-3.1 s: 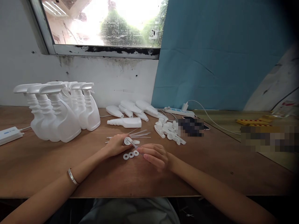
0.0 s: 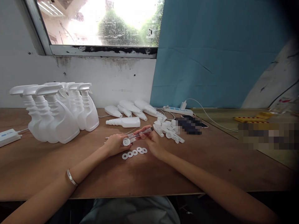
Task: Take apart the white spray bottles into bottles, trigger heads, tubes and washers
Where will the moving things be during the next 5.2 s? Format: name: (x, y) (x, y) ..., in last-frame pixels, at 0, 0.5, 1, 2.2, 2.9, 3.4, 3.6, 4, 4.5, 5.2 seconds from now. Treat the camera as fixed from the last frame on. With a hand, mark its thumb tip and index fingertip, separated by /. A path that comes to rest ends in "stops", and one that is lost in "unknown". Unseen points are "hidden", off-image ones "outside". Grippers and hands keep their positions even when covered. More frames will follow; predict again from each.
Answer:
small screwdriver: (142, 134) (142, 133) (140, 148) (143, 136) stops
right hand: (141, 133)/(143, 132) (142, 133)/(143, 132) (136, 149)/(136, 149) (141, 135)/(143, 136) (142, 132)/(144, 131) stops

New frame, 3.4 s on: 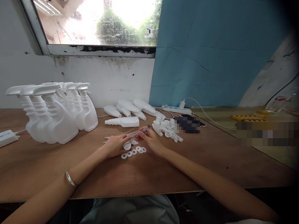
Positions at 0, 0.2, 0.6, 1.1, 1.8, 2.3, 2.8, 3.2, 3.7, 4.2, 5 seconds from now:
white trigger spray head: (130, 144) (130, 144) (130, 145) (129, 144) (131, 145) (130, 144) (129, 138) (130, 139) (146, 127) (151, 126) (150, 125)
small screwdriver: (140, 135) (140, 135) (140, 135) (141, 135) (141, 135) (141, 138) (147, 138) (146, 138) (157, 123) (155, 126) (154, 126)
left hand: (130, 149)/(130, 141) (129, 150)/(129, 142) (130, 149)/(129, 142) (130, 150)/(130, 141) (129, 150)/(130, 141) (130, 150)/(130, 141) (131, 142)/(130, 138) (133, 144)/(131, 141) (132, 146)/(131, 142) (134, 155)/(132, 148) (132, 153)/(131, 149)
right hand: (139, 131)/(140, 132) (140, 130)/(140, 133) (139, 130)/(141, 133) (140, 130)/(142, 133) (141, 130)/(142, 132) (140, 131)/(142, 133) (137, 136)/(140, 135) (136, 139)/(136, 137) (150, 124)/(152, 124) (153, 125)/(158, 125) (155, 128)/(156, 126)

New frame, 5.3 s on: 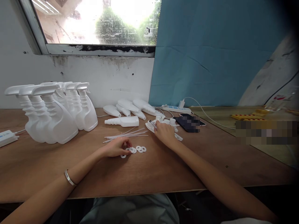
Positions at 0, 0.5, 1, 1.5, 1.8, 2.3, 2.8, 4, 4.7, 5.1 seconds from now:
small screwdriver: (155, 125) (144, 132) (135, 142) (136, 147) (137, 148) (140, 145) hidden hidden hidden hidden
white ring washer: (128, 151) (128, 150) (129, 149) (129, 142) (128, 141) (130, 143) stops
left hand: (132, 153)/(130, 148) (132, 153)/(131, 147) (133, 152)/(130, 149) (132, 142)/(130, 143) (130, 141)/(128, 141) (131, 143)/(129, 143) (133, 146)/(134, 143) (133, 143)/(133, 138) (133, 143)/(132, 143) (133, 144)/(133, 144)
right hand: (157, 128)/(158, 126) (140, 135)/(145, 132) (136, 142)/(139, 140) (133, 149)/(134, 145) (132, 151)/(133, 149) (133, 146)/(134, 147) (134, 142)/(134, 142) (132, 142)/(134, 142) (134, 142)/(134, 145) (135, 143)/(135, 145)

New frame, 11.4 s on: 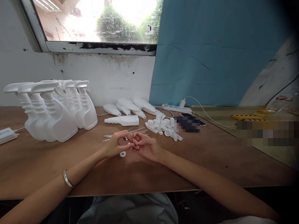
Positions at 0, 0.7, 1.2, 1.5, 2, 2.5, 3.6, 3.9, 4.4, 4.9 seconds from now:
left hand: (134, 144)/(131, 145) (136, 148)/(130, 148) (137, 149)/(129, 149) (131, 147)/(129, 148) (132, 150)/(128, 150) (131, 150)/(129, 151) (130, 154)/(128, 154) (130, 154)/(128, 154) (128, 155)/(127, 154) (127, 155)/(128, 155)
right hand: (140, 145)/(136, 138) (145, 149)/(138, 140) (142, 150)/(137, 141) (132, 145)/(135, 146) (129, 147)/(134, 147) (129, 149)/(133, 148) (127, 153)/(134, 152) (128, 154)/(133, 152) stops

